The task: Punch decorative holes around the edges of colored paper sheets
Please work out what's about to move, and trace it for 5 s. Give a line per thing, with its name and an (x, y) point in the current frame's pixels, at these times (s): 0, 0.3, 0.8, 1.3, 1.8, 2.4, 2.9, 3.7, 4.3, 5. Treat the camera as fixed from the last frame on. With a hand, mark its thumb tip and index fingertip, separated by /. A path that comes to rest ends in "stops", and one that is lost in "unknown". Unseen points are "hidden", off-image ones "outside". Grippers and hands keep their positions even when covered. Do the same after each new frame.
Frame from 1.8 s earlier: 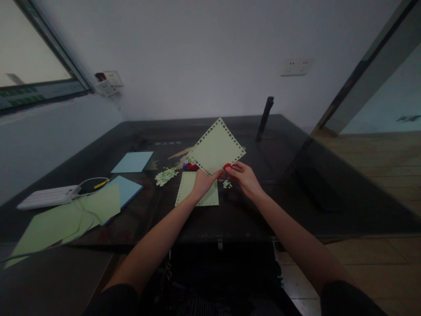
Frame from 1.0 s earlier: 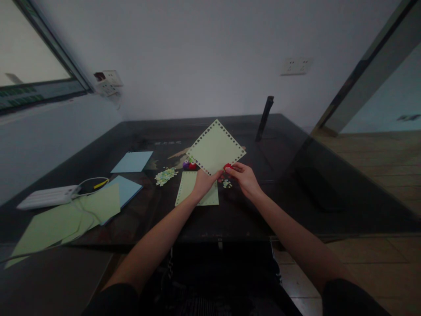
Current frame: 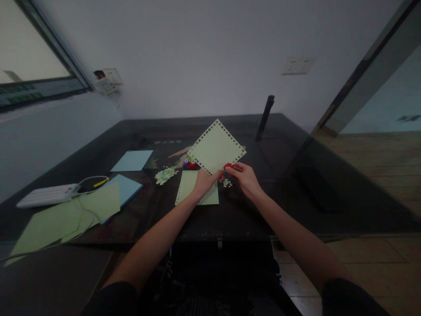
left hand: (224, 170)/(224, 170) (224, 170)/(224, 171) (224, 170)/(224, 172) (224, 170)/(225, 172) (225, 170)/(222, 165) (229, 169)/(225, 161) (229, 171)/(223, 160) (222, 166)/(219, 160) stops

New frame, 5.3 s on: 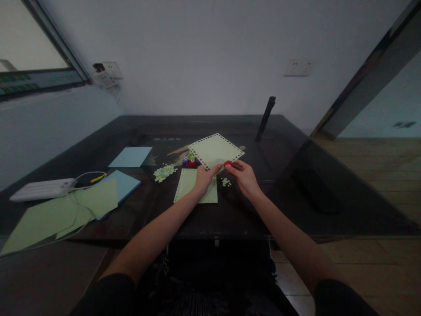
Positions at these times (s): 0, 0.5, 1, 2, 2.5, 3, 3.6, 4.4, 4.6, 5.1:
light green paper sheet with punched border: (216, 152) (216, 146) (216, 146) (215, 146) (214, 144) (216, 145) (214, 145) (209, 143) stops
small red craft punch: (228, 164) (229, 164) (228, 164) (228, 164) (228, 164) (227, 165) (229, 164) (237, 164) stops
right hand: (226, 167)/(228, 165) (226, 167)/(228, 165) (225, 167)/(227, 164) (226, 166)/(227, 164) (226, 167)/(228, 165) (225, 168)/(226, 165) (226, 168)/(228, 164) (241, 154)/(233, 162) (244, 152)/(232, 164) (243, 154)/(238, 160)

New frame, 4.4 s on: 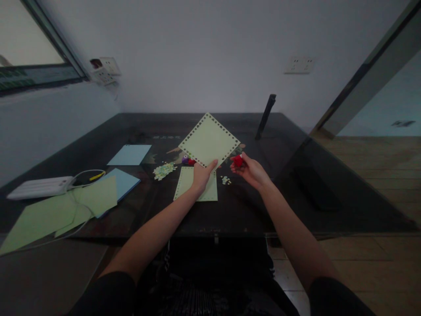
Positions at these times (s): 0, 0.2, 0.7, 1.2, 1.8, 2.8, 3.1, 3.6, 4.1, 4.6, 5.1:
light green paper sheet with punched border: (209, 141) (210, 141) (209, 142) (213, 143) (219, 145) (223, 147) (224, 153) (230, 159) (228, 157) stops
small red craft punch: (237, 162) (239, 162) (240, 160) (251, 157) stops
left hand: (218, 161)/(214, 156) (218, 161)/(216, 157) (217, 160)/(216, 157) (220, 161)/(219, 160) (223, 164)/(223, 164) (224, 167)/(223, 163) (213, 157)/(200, 143) (225, 169)/(224, 172) stops
right hand: (242, 152)/(233, 160) (244, 150)/(232, 162) (244, 152)/(238, 158) (251, 152)/(250, 155) (230, 167)/(233, 166) (231, 166)/(232, 169) (232, 165)/(233, 168) (228, 169)/(229, 170) stops

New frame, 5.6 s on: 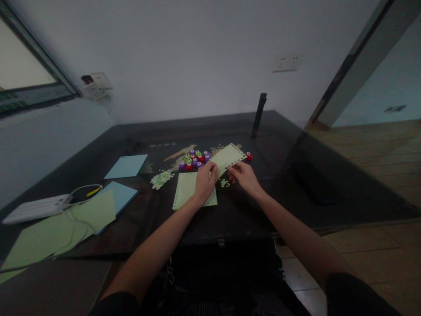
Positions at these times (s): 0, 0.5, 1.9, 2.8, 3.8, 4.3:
light green paper sheet with punched border: (226, 158) (230, 158) (263, 185) (258, 181) (265, 179) (265, 179)
left hand: (218, 168)/(219, 172) (221, 170)/(222, 170) (226, 181)/(225, 183) (224, 181)/(227, 181) (185, 180)/(185, 172) (185, 181)/(186, 173)
right hand: (226, 168)/(229, 170) (234, 161)/(235, 164) (288, 194)/(286, 205) (274, 193)/(270, 187) (208, 177)/(210, 171) (207, 180)/(208, 171)

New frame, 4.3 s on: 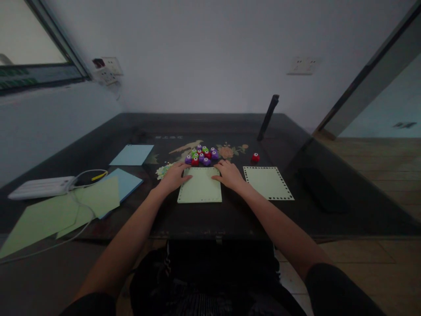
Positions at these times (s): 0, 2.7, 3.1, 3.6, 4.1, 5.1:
light green paper sheet with punched border: (200, 184) (218, 154) (233, 152) (240, 148) (240, 149) (250, 141)
small red craft punch: (195, 162) (195, 162) (195, 162) (195, 162) (195, 162) (226, 169)
left hand: (191, 176)/(191, 168) (192, 165)/(193, 168) (186, 162)/(187, 158) (190, 164)/(193, 155) (196, 165)/(196, 158) (230, 171)/(230, 166)
right hand: (213, 177)/(214, 168) (224, 166)/(222, 165) (237, 166)/(235, 163) (240, 164)/(237, 161) (240, 164)/(237, 162) (242, 160)/(242, 155)

